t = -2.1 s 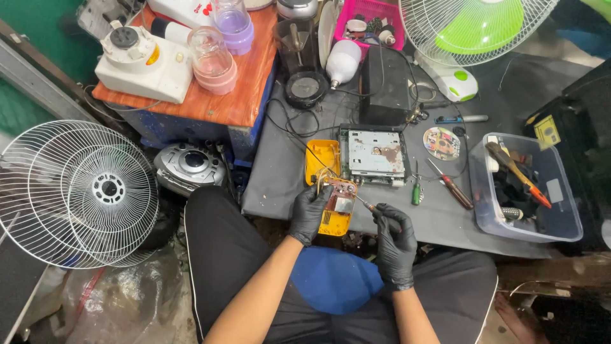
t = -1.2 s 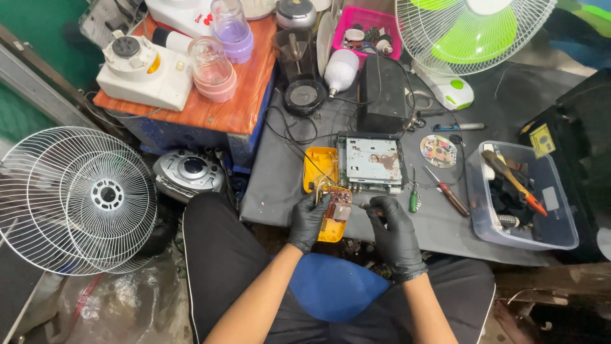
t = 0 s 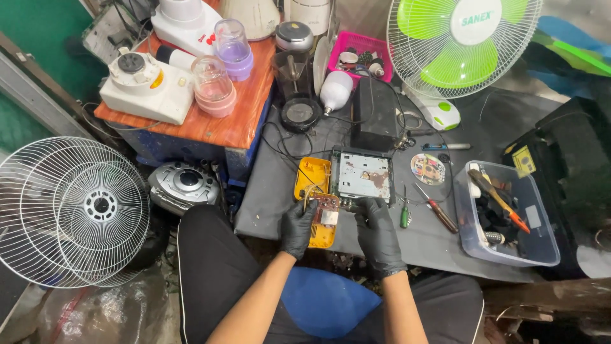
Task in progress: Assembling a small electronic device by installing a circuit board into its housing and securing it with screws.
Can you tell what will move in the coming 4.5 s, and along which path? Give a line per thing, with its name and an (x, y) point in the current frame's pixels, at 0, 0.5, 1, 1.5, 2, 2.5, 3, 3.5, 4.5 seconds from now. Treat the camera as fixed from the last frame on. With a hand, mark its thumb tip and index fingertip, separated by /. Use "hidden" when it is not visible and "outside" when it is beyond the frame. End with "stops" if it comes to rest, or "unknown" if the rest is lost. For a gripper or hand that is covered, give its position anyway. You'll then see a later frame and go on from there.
right hand: (359, 211)/(356, 203) (351, 207)/(354, 205) stops

